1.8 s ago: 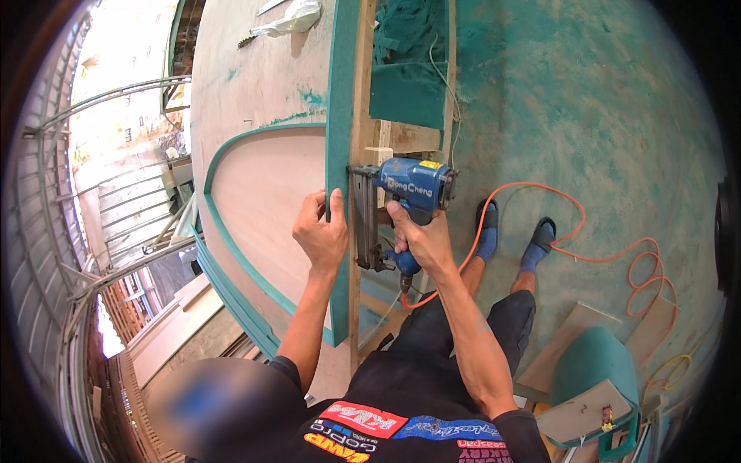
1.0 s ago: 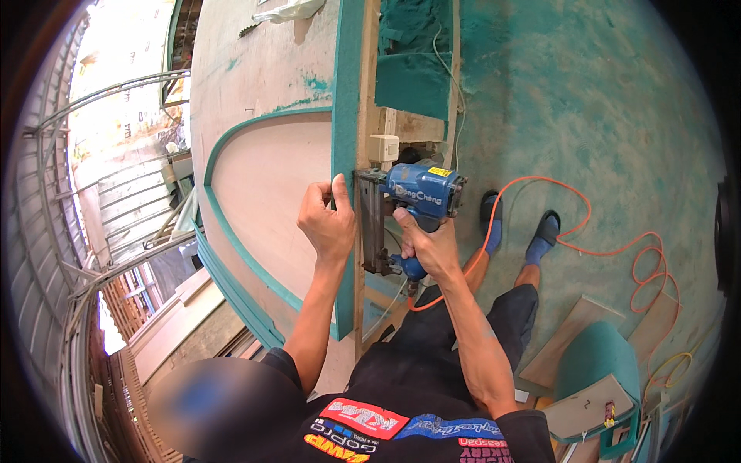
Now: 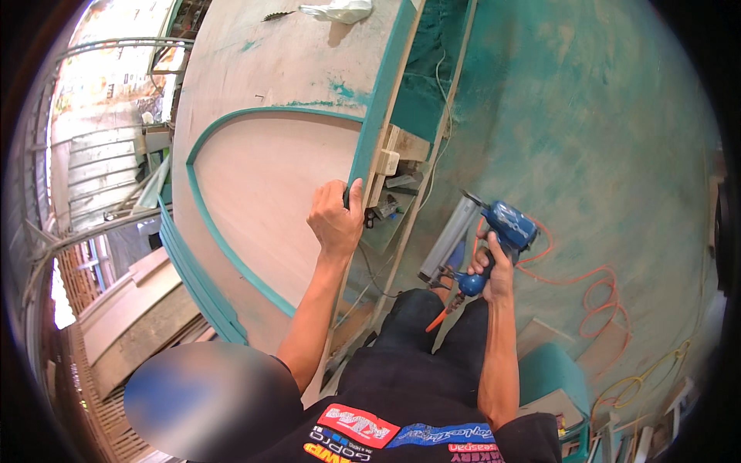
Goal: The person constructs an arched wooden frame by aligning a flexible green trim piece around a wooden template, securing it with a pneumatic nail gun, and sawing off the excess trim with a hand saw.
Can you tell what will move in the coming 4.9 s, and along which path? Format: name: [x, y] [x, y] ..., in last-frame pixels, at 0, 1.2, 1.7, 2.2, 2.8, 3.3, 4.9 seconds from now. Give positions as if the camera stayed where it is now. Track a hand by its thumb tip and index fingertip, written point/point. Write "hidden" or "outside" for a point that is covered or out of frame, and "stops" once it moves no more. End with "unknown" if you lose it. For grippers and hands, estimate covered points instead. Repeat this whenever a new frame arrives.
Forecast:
blue pneumatic nail gun: [496, 235] [409, 127] [410, 129] [410, 131] [406, 130] [403, 129] outside
left hand: [359, 184]/[347, 195] [335, 128]/[342, 119] [339, 126]/[340, 122] [340, 122]/[332, 125] stops
right hand: [494, 233]/[480, 235] [445, 172]/[421, 184] [443, 174]/[420, 185] [436, 176]/[417, 185] [432, 175]/[418, 184] [434, 175]/[418, 186] outside

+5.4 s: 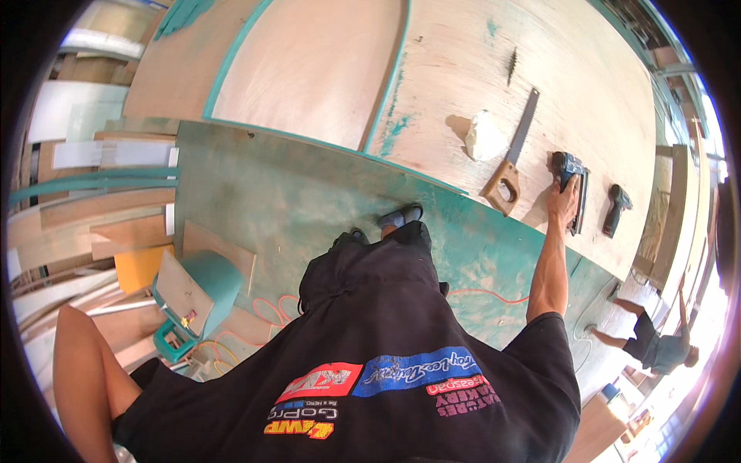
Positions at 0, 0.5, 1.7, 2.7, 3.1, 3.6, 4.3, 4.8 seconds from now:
blue pneumatic nail gun: [567, 174] [557, 185] stops
hand saw with wooden handle: [515, 150] [505, 138] [353, 207] [333, 219] [340, 210] [339, 220] [350, 200] [343, 206]
right hand: [557, 181]/[577, 174] [482, 194]/[492, 174] [350, 238]/[363, 244] [333, 251]/[357, 242] [339, 243]/[361, 233] [334, 247]/[357, 238] [342, 236]/[363, 226] [336, 235]/[357, 225]

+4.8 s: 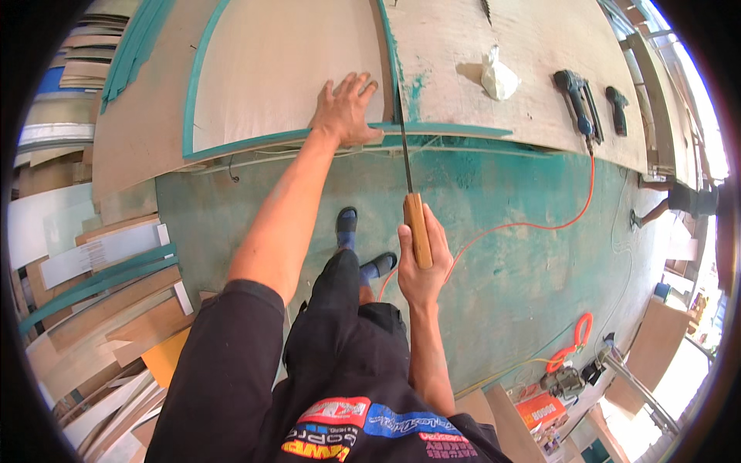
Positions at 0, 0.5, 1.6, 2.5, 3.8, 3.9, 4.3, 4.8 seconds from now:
hand saw with wooden handle: [409, 182] [412, 169] [405, 188] [404, 201] [409, 156] [406, 160] [407, 169] [402, 210]
right hand: [405, 224]/[424, 203] [409, 217]/[426, 196] [404, 233]/[426, 210] [403, 235]/[423, 212] [404, 207]/[421, 183] [403, 211]/[420, 186] [404, 218]/[422, 194] [402, 244]/[422, 221]

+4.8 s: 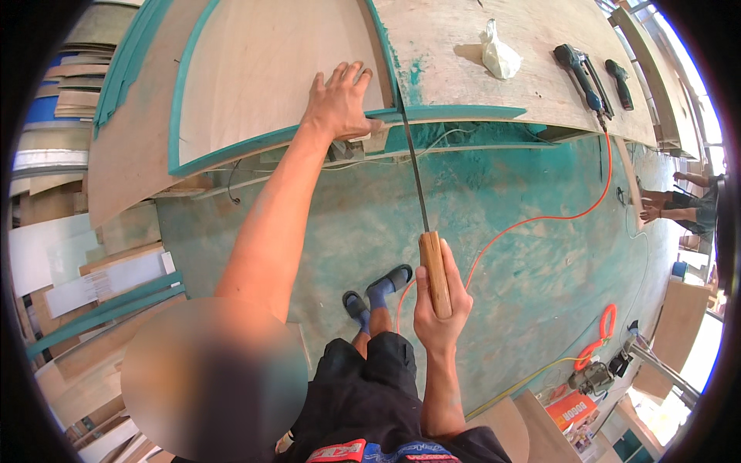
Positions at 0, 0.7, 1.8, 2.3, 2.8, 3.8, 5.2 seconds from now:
hand saw with wooden handle: [421, 208] [419, 177] [418, 153] [418, 187] [416, 212] [417, 171] [422, 185]
right hand: [424, 249]/[446, 219] [418, 225]/[439, 197] [414, 207]/[434, 181] [416, 229]/[436, 203] [416, 246]/[435, 220] [410, 211]/[431, 186] [419, 239]/[439, 215]

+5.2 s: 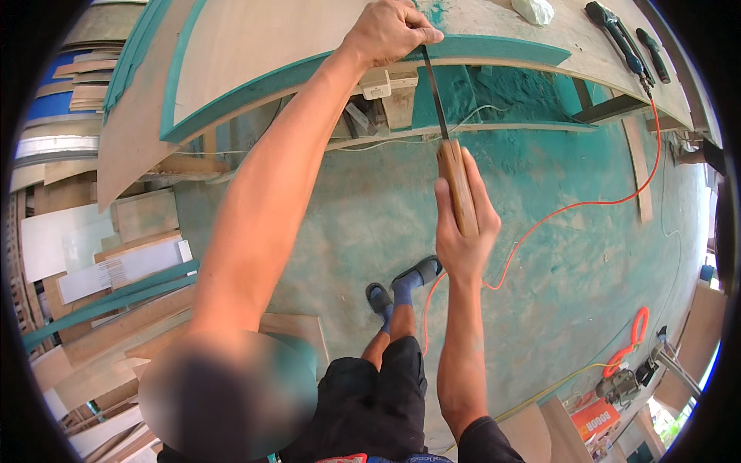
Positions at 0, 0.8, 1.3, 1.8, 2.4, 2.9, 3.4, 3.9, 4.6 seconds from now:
hand saw with wooden handle: [445, 133] [440, 150] [449, 186] [440, 147] [447, 195] [445, 151] [438, 163] [452, 186] [563, 158]
short green trim strip: [500, 49] [500, 49] [500, 49] [500, 49] [500, 49] [500, 49] [495, 46] [490, 18] outside
left hand: [436, 36]/[429, 35] [435, 41]/[420, 42] [432, 40]/[416, 41] [434, 40]/[419, 41] [433, 38]/[417, 39] [437, 36]/[421, 36] [429, 40]/[414, 42] [417, 7]/[406, 22] outside/[327, 16]
right hand: [445, 206]/[469, 172] [437, 218]/[463, 183] [447, 239]/[474, 206] [437, 209]/[463, 174] [444, 245]/[471, 212] [438, 212]/[463, 179] [432, 219]/[456, 185] [447, 249]/[476, 223] [571, 266]/[563, 243]

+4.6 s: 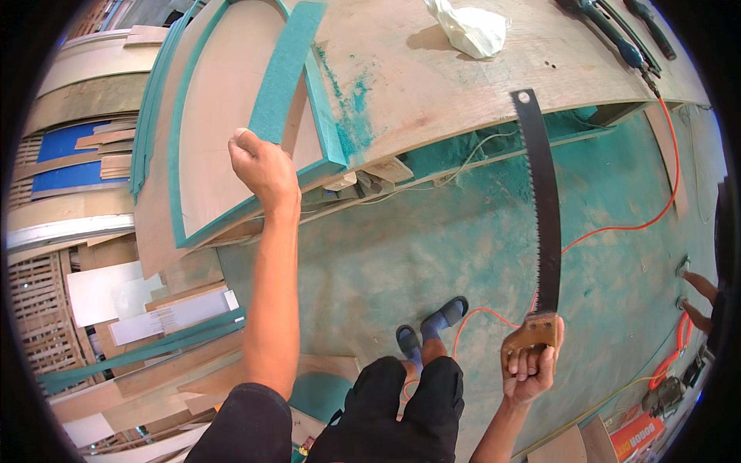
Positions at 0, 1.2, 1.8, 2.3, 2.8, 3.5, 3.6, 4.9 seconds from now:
hand saw with wooden handle: [546, 231] [563, 18] [553, 8] stops
short green trim strip: [285, 69] [359, 61] [491, 45] [524, 197] [586, 173] hidden hidden hidden
left hand: [238, 129]/[262, 139] [278, 142]/[301, 146] [366, 110]/[394, 117] [436, 227]/[432, 223] [433, 223]/[433, 224] [398, 273]/[400, 278] [388, 275]/[392, 281] [201, 240]/[210, 254]
right hand: [554, 349]/[555, 316] [614, 68]/[607, 75] outside [592, 142]/[597, 177] [594, 179]/[588, 183] [495, 234]/[503, 236] [487, 235]/[495, 236] [353, 185]/[391, 182]

